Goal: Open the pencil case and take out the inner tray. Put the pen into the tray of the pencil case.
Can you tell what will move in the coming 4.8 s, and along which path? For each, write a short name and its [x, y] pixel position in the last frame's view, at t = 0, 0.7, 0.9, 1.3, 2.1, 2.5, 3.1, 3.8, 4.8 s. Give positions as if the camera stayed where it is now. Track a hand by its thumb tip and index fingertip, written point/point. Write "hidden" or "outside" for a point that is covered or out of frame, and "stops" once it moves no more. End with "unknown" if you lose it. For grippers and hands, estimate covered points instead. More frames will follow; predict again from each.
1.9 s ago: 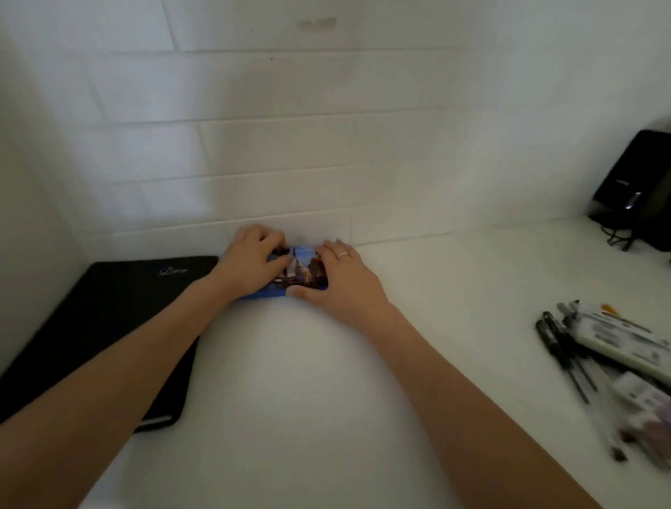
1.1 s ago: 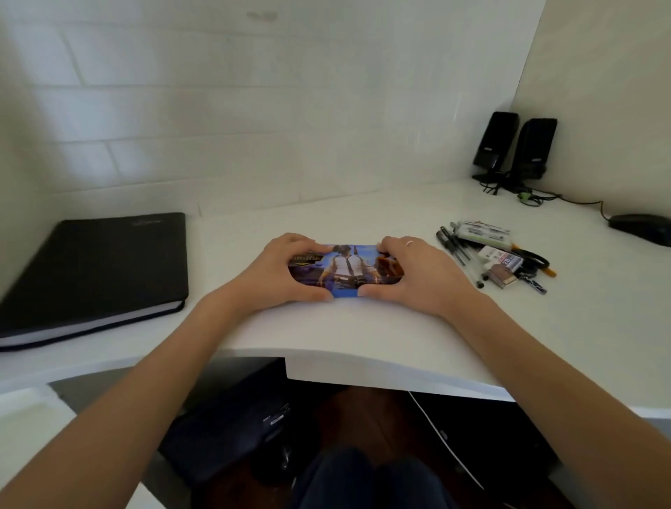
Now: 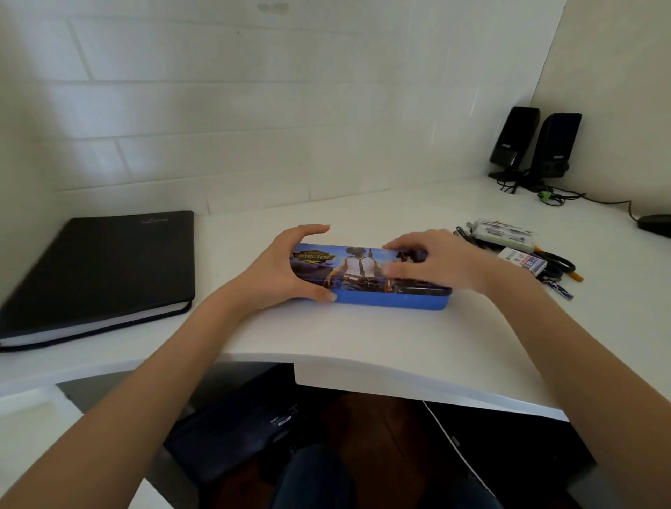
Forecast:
blue tin pencil case: [369, 277] [367, 267] [369, 255] [373, 254] [353, 234] [353, 237] [336, 209] stops
blue inner tray: hidden [367, 266] [367, 266] [374, 268] [359, 244] [377, 209] [386, 269] [436, 279] [428, 275]
black capped gel pen: [478, 258] [478, 258] [478, 258] [478, 258] [478, 258] [478, 258] [478, 258] [478, 258] [462, 227]
left hand: [334, 297]/[332, 228] [327, 287]/[308, 207] [330, 285]/[289, 194] [349, 295]/[332, 216] [351, 268]/[320, 209] [344, 262]/[307, 204] [323, 227]/[319, 211] [388, 254]/[403, 254] [395, 246]/[402, 242]
right hand: [381, 268]/[382, 253] [402, 238]/[404, 222] [432, 219]/[443, 211] [431, 233]/[434, 228] [387, 257]/[379, 254] [403, 246]/[413, 242] [405, 273]/[416, 281] [501, 224]/[501, 228] [458, 227]/[458, 227]

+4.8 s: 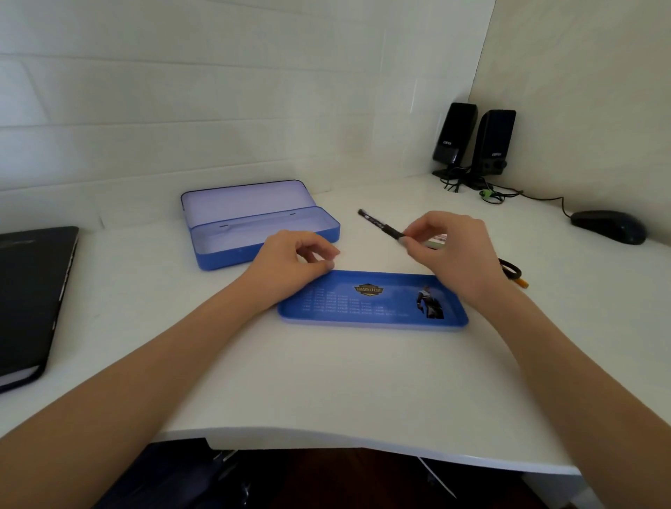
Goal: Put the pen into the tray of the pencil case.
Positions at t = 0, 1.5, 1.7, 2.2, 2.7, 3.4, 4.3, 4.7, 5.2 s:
black capped gel pen: [404, 238] [331, 276] [340, 278] [355, 279] stops
black capped gel pen: hidden [374, 273] [361, 285] [357, 283] stops
black capped gel pen: hidden hidden hidden [436, 255] [444, 256] [367, 282] [354, 289] stops
clear retractable pen with black grip: hidden hidden hidden hidden hidden [405, 244] [429, 250] [394, 239] [340, 295]
left hand: [332, 261]/[340, 256] [299, 264]/[331, 256] [339, 264]/[347, 259] [328, 277]/[348, 265] [321, 278]/[347, 265] [310, 244]/[332, 243] [338, 290]/[353, 270] [341, 293]/[354, 263] [334, 292]/[343, 269]
right hand: [401, 236]/[401, 236] [371, 277]/[377, 275] [358, 289]/[360, 285] [436, 260]/[437, 266] [454, 265]/[458, 271] [378, 281]/[376, 277] [438, 255]/[442, 259] [400, 244]/[405, 246] [352, 295]/[353, 292]

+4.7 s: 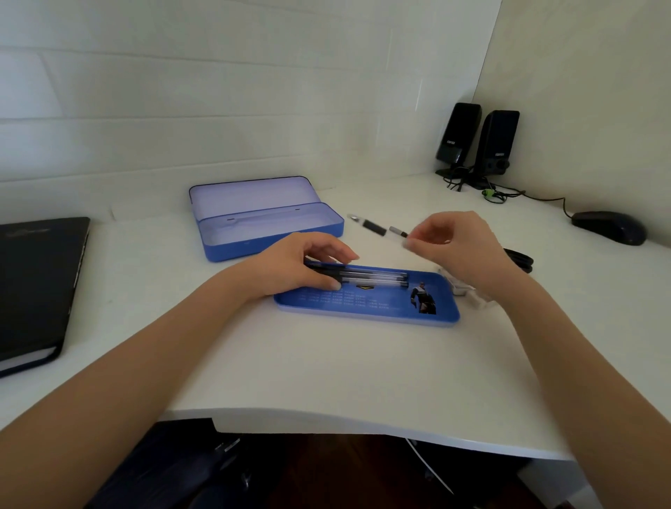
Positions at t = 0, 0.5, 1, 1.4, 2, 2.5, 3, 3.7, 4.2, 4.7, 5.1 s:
clear retractable pen with black grip: [396, 234] [343, 288] [351, 287] stops
blue patterned mechanical pencil: [465, 251] [465, 251] [465, 251] [465, 251] [465, 251] [465, 251] [465, 251] [452, 254] [444, 235] [351, 284] [347, 291]
black-handled scissors: [518, 260] [518, 260] hidden hidden hidden [485, 239] [521, 242] [527, 255] [534, 275] stops
wrapped pack of sticky notes: [453, 233] [453, 233] [453, 233] [464, 229] [473, 221] [477, 209] [521, 231] [514, 237] stops
left hand: [344, 286]/[357, 257] [337, 284]/[346, 263] [343, 301]/[360, 264] [345, 302]/[359, 269] [345, 302]/[359, 269] [345, 302]/[360, 270] [347, 302]/[360, 269] [347, 299]/[360, 269] [347, 289]/[360, 269] [342, 259]/[352, 251] [338, 295]/[359, 263]
right hand: [402, 240]/[407, 241] [355, 288]/[356, 285] [457, 232]/[466, 211] [473, 238]/[471, 229] [464, 229]/[472, 226] [489, 206]/[482, 211] [540, 228]/[530, 220] [450, 249]/[452, 240] [441, 232]/[436, 232] [372, 283]/[345, 281] [346, 293]/[344, 292]

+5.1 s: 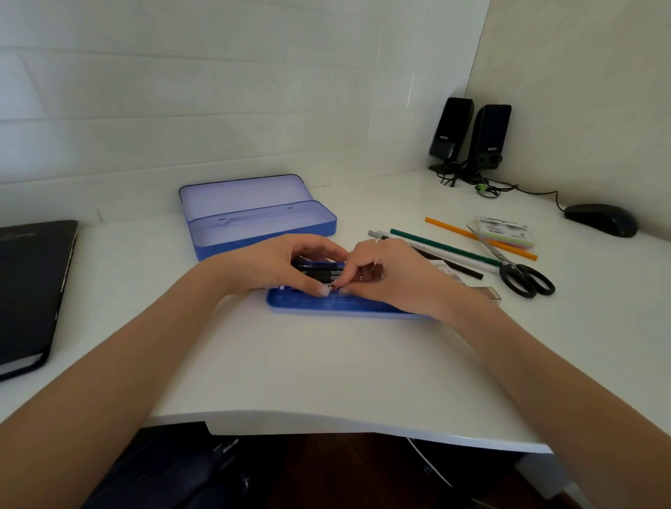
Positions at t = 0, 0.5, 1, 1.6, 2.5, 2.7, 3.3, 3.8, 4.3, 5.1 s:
green pencil: [446, 249] [441, 247] [439, 246] [366, 261] [347, 297] stops
white pencil: [434, 252] [434, 252] [434, 252] hidden hidden [432, 264] [362, 291] [351, 305] stops
black pencil with gray cap: [430, 255] [430, 255] [430, 255] [430, 255] [430, 255] [430, 255] [430, 255] [430, 255] [412, 253] [365, 295]
left hand: [332, 294]/[352, 261] [333, 295]/[354, 263] [334, 296]/[352, 264] [329, 292]/[346, 265] [329, 299]/[352, 266] [329, 299]/[352, 265] [324, 287]/[346, 267] [331, 301]/[351, 267] [330, 302]/[352, 269] [323, 305]/[352, 267]
right hand: [340, 291]/[338, 290] [397, 227]/[393, 224] [444, 247]/[448, 235] [380, 265]/[364, 250] [427, 237]/[428, 237] [425, 248]/[429, 251] [373, 290]/[375, 288] [362, 304]/[379, 302] [425, 249]/[426, 250] [380, 289]/[379, 288]

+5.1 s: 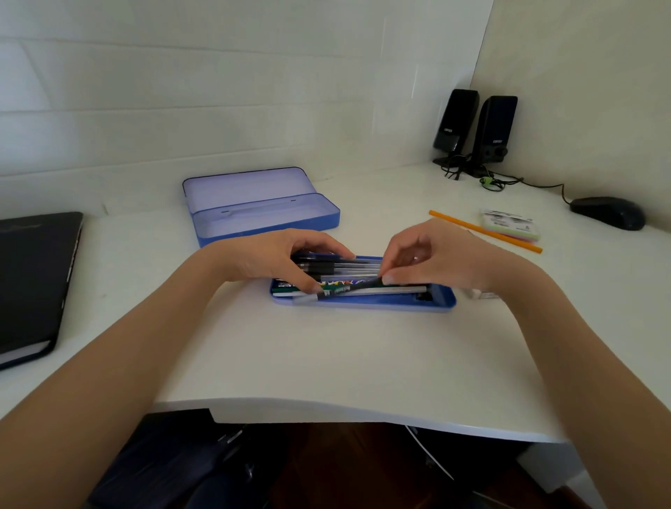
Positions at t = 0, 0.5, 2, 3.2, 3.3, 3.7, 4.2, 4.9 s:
blue inner tray: [363, 283] [363, 283] [363, 283] [363, 283] [363, 283] [363, 283] [363, 283] [355, 264]
black capped gel pen: [352, 262] [352, 262] [352, 262] [352, 262] [352, 262] [352, 262] [352, 262] [342, 246]
black capped gel pen: [350, 265] [350, 265] [350, 265] [350, 265] [350, 265] [350, 265] [350, 265] [340, 251]
black capped gel pen: [349, 271] [349, 271] [349, 271] [349, 271] [349, 271] [349, 271] [349, 271] [338, 257]
clear retractable pen with black grip: [348, 277] [348, 277] [348, 277] [348, 277] [348, 277] [348, 277] [348, 277] [337, 262]
blue patterned mechanical pencil: [346, 283] [346, 283] [346, 283] [346, 283] [346, 283] [346, 283] [346, 283] [355, 264]
green pencil: [341, 288] [341, 288] [341, 288] [341, 288] [341, 288] [341, 288] [341, 288] [347, 268]
white pencil: [365, 291] [365, 291] [365, 291] [365, 291] [365, 291] [365, 291] [365, 291] [350, 271]
black pencil with gray cap: [367, 284] [357, 299] [368, 297] [368, 297] [368, 297] [368, 297] [368, 297] [350, 277]
orange pencil: [485, 231] [485, 231] [376, 282] [373, 301] [372, 301] [362, 302] [360, 302] [350, 280]
left hand: [325, 297]/[355, 259] [328, 291]/[354, 259] [330, 297]/[356, 262] [328, 298]/[356, 265] [328, 297]/[356, 265] [321, 300]/[355, 268] [322, 301]/[356, 261] [282, 235]/[290, 229]
right hand: [382, 281]/[382, 279] [376, 294]/[386, 296] [416, 286]/[417, 290] [402, 301]/[419, 297] [404, 300]/[421, 297] [408, 301]/[409, 301] [397, 299]/[407, 298] [375, 289]/[367, 248]

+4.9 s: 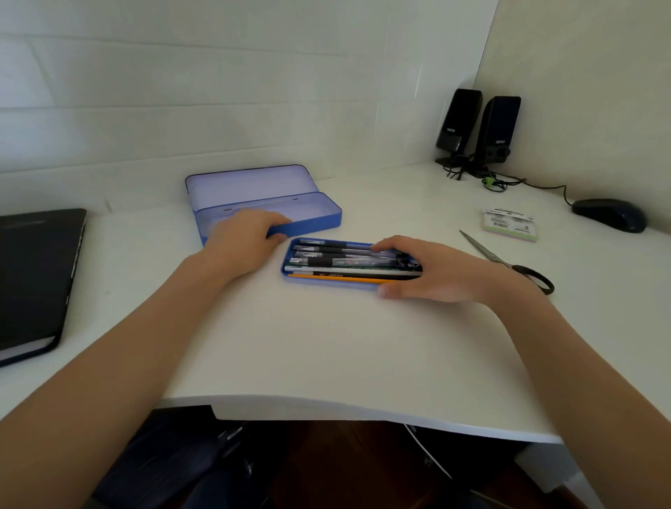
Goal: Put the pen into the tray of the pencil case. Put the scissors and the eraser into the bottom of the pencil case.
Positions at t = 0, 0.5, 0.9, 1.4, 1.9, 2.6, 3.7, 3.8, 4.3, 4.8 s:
blue tin pencil case: [263, 204] [298, 177] [332, 201] [364, 243] [364, 242] [354, 242] [361, 239] stops
blue inner tray: [356, 263] [360, 234] hidden hidden hidden hidden hidden hidden hidden hidden
orange pencil: [352, 279] [347, 241] hidden hidden hidden hidden hidden hidden hidden hidden
black-handled scissors: [508, 265] [508, 265] [508, 265] [494, 264] [493, 229] [364, 260] [369, 268] [369, 268] [369, 268] [377, 269]
eraser in white, blue and red sleeve: hidden hidden hidden [450, 255] [450, 255] hidden [447, 246] [444, 246] [417, 258] [435, 272]
left hand: [284, 234]/[292, 227] [300, 213]/[311, 211] [324, 245]/[336, 234] [360, 278]/[366, 278] [294, 214]/[299, 203] [295, 203]/[309, 197] [272, 251]/[316, 213] [273, 251]/[319, 217] [299, 234]/[332, 224] [359, 269]/[367, 270]
right hand: [376, 289]/[368, 247] [366, 244]/[369, 219] [409, 226]/[408, 194] [496, 258]/[479, 251] [502, 237]/[494, 225] [351, 266]/[337, 267] [433, 251]/[429, 235] [435, 253]/[430, 237] [400, 236]/[386, 220] [418, 259]/[398, 248]

